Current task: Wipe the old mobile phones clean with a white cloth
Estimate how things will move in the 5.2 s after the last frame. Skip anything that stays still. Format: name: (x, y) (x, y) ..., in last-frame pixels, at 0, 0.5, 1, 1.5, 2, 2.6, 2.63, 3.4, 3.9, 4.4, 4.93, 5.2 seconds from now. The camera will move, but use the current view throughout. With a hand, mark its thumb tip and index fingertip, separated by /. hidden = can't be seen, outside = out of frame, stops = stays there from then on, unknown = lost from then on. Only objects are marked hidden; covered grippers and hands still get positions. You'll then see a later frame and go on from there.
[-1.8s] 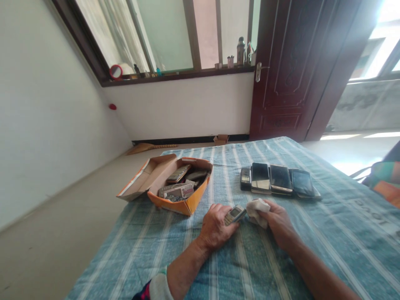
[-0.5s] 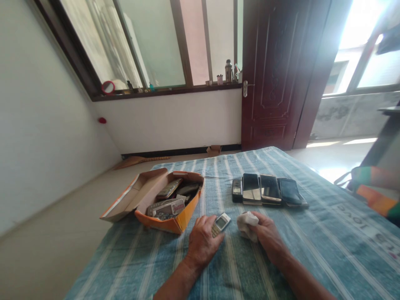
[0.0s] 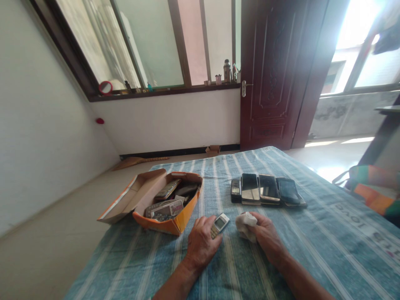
small silver keypad phone: (219, 225) (218, 225) (215, 220) (219, 200) (224, 191) (226, 187) (226, 187) (227, 191) stops
left hand: (217, 234)/(218, 220) (216, 236)/(218, 224) (214, 228)/(214, 215) (219, 205)/(216, 198) (224, 195)/(220, 191) (226, 191)/(223, 188) (226, 191)/(223, 188) (226, 203)/(225, 188) (228, 202)/(227, 189) (229, 204)/(227, 195) (223, 227)/(224, 222) (183, 206)/(186, 207)
right hand: (241, 220)/(240, 223) (240, 224)/(238, 224) (239, 222)/(237, 227) (240, 221)/(237, 224) (243, 223)/(238, 224) (242, 222)/(238, 224) (242, 222)/(238, 224) (240, 223)/(237, 224) (241, 223)/(238, 226) (241, 227)/(238, 224) stops

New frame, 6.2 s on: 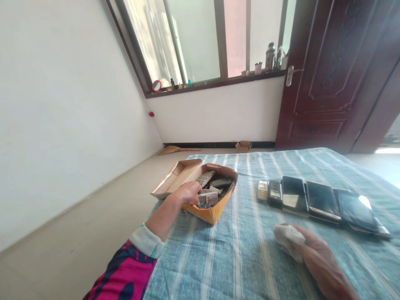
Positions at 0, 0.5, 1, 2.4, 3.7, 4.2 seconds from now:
white cloth: (289, 241) (289, 241) (289, 241) (289, 241) (289, 238) (277, 258)
black phone keypad piece: (204, 200) (204, 200) (201, 194) (209, 199) hidden (276, 233)
pink keypad phone: (208, 197) (208, 195) (205, 182) (213, 193) (207, 193) (207, 193)
left hand: (195, 204)/(200, 200) (196, 201)/(198, 199) (200, 189)/(197, 188) (205, 194)/(203, 192) (210, 183)/(207, 188) (262, 237)/(266, 235)
right hand: (286, 233)/(280, 229) (286, 233)/(279, 229) (287, 234)/(280, 229) (285, 233)/(280, 230) (284, 229)/(278, 230) (276, 267)/(259, 229)

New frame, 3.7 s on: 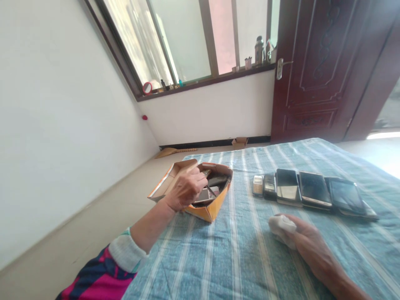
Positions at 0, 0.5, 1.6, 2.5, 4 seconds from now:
white cloth: (283, 229) (271, 249) (267, 247) (261, 245) (274, 267)
black phone keypad piece: hidden (260, 226) (267, 236) (254, 228) (251, 235)
left hand: (205, 183)/(202, 188) (253, 231)/(258, 228) (257, 252)/(265, 247) (257, 228)/(258, 239) (256, 233)/(256, 238)
right hand: (277, 221)/(272, 223) (270, 258)/(254, 224) (259, 253)/(254, 239) (254, 249)/(254, 242) (263, 251)/(265, 255)

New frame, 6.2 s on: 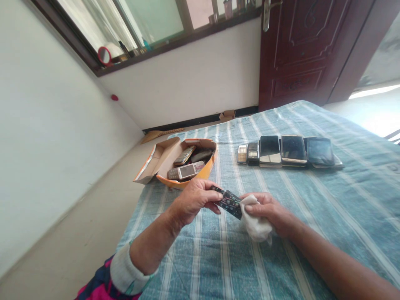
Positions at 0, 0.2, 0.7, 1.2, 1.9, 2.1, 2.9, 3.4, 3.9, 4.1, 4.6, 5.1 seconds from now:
white cloth: (256, 221) (257, 219) (250, 223) (250, 222) (249, 226) (249, 227) stops
black phone keypad piece: (228, 203) (227, 198) (234, 196) (234, 197) (236, 202) (237, 201) (240, 202) (241, 201) (239, 198) (237, 196) (234, 196) (233, 200)
left hand: (225, 199)/(227, 198) (223, 194)/(223, 194) (234, 200)/(235, 207) (232, 199)/(233, 209) (236, 202)/(239, 213) (236, 202)/(240, 213) (239, 203)/(244, 212) (239, 204)/(242, 213) (237, 201)/(241, 208) (239, 204)/(243, 207) (240, 209)/(245, 208) (233, 196)/(235, 201)
right hand: (245, 211)/(238, 208) (251, 189)/(243, 208) (236, 202)/(236, 208) (235, 200)/(249, 214) (243, 208)/(252, 218) (241, 207)/(251, 218) (247, 209)/(253, 215) (249, 211)/(254, 216) (247, 208)/(252, 215) (245, 207)/(249, 216) (244, 211)/(242, 218) (242, 211)/(234, 212)

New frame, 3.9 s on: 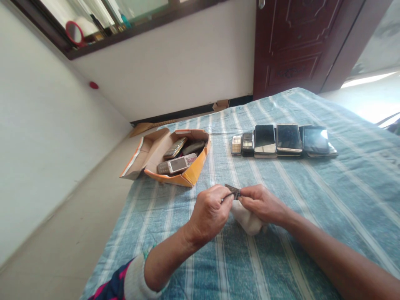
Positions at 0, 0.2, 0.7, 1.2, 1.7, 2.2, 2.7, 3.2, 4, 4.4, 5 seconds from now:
black phone keypad piece: (233, 192) (231, 189) (227, 190) (226, 194) (227, 194) (230, 193) (234, 191) (233, 192) (227, 189) (227, 184) (213, 184)
left hand: (230, 195)/(235, 202) (232, 198)/(236, 201) (233, 203)/(239, 202) (226, 190)/(228, 195) (229, 190)/(229, 195) (232, 191)/(232, 194) (228, 184)/(229, 186) (227, 196)/(228, 197) (226, 195)/(224, 205) (219, 191)/(219, 195) (202, 192)/(205, 192)
right hand: (241, 201)/(246, 208) (239, 201)/(243, 209) (238, 204)/(236, 212) (235, 205)/(227, 206) (235, 207)/(225, 207) (234, 205)/(235, 210) (236, 201)/(239, 207) (237, 200)/(245, 206) (235, 201)/(226, 196) (236, 204)/(226, 196) (235, 208)/(226, 204)

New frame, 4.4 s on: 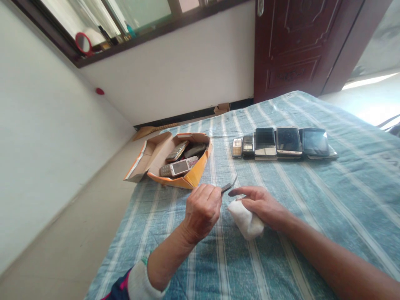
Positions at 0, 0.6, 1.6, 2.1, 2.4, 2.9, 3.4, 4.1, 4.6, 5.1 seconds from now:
white cloth: (246, 220) (246, 223) (244, 206) (236, 190) (251, 181) (250, 203) (236, 190) (246, 200) (246, 203) (243, 202)
black phone keypad piece: (228, 187) (214, 186) (212, 188) (229, 200) (234, 194) (236, 189) (238, 181) (214, 187) (210, 197) (211, 194)
left hand: (220, 193)/(220, 197) (203, 194)/(207, 194) (205, 193)/(209, 197) (228, 197)/(230, 204) (225, 196)/(228, 200) (231, 191)/(232, 195) (232, 191)/(233, 194) (203, 203)/(209, 196) (208, 210)/(205, 195) (207, 203)/(207, 193)
right hand: (237, 206)/(227, 198) (236, 210)/(227, 206) (239, 189)/(234, 190) (237, 195)/(232, 193) (255, 181)/(247, 181) (244, 200)/(240, 200) (242, 195)/(235, 196) (248, 197)/(246, 201) (247, 200)/(245, 203) (243, 196)/(236, 196)

